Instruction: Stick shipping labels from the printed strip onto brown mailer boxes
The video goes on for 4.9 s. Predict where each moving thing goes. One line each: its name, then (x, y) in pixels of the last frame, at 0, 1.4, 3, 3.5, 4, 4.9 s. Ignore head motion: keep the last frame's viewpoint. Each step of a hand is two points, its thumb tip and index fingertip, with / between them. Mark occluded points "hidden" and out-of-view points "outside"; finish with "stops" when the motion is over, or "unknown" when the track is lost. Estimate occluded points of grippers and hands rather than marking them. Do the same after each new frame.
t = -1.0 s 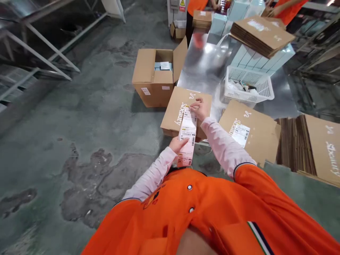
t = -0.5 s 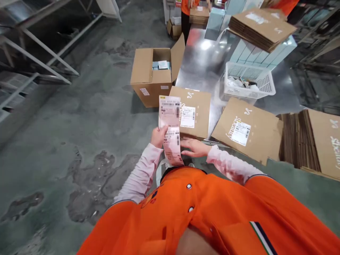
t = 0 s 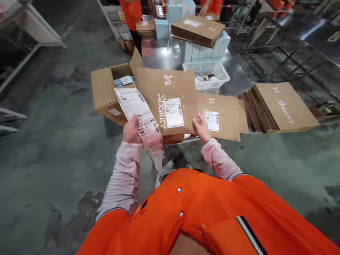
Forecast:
strip of printed shipping labels: (141, 122) (161, 149) (143, 119) (166, 147) (165, 150) (163, 147)
flat brown mailer box: (167, 101) (213, 117) hidden hidden hidden hidden
flat brown mailer box: hidden (152, 120) (202, 99) (214, 118) stops
left hand: (138, 114)/(143, 116) (164, 157)/(164, 154) (143, 118)/(142, 117) (167, 139)/(166, 136) (161, 137)/(162, 141) (158, 140)/(157, 148)
right hand: (193, 118)/(193, 113) (156, 115)/(159, 106) (221, 103)/(218, 102) (166, 144)/(166, 139) (157, 130)/(159, 131) (158, 141)/(162, 141)

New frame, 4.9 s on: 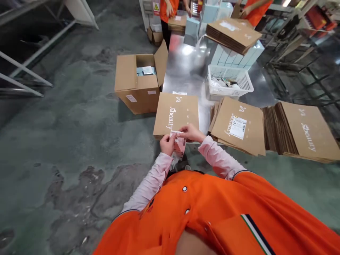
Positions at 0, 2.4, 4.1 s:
strip of printed shipping labels: (179, 142) (183, 114) (162, 114)
flat brown mailer box: (177, 114) (177, 114) (178, 106)
left hand: (176, 134)/(173, 142) (181, 133)/(177, 125) (162, 113)/(162, 115)
right hand: (175, 136)/(178, 136) (216, 135)/(212, 126) (198, 123)/(201, 119)

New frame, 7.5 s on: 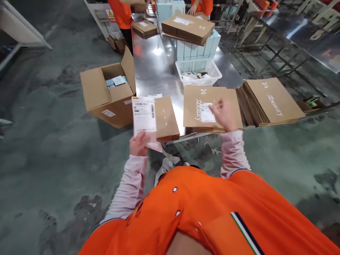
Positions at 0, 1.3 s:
right hand: (207, 109)/(216, 101) (150, 126)/(151, 115)

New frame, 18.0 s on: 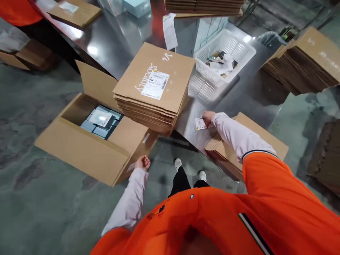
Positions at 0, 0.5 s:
single white shipping label: (200, 123) (228, 157)
right hand: (201, 123)/(203, 120) (231, 153)/(225, 148)

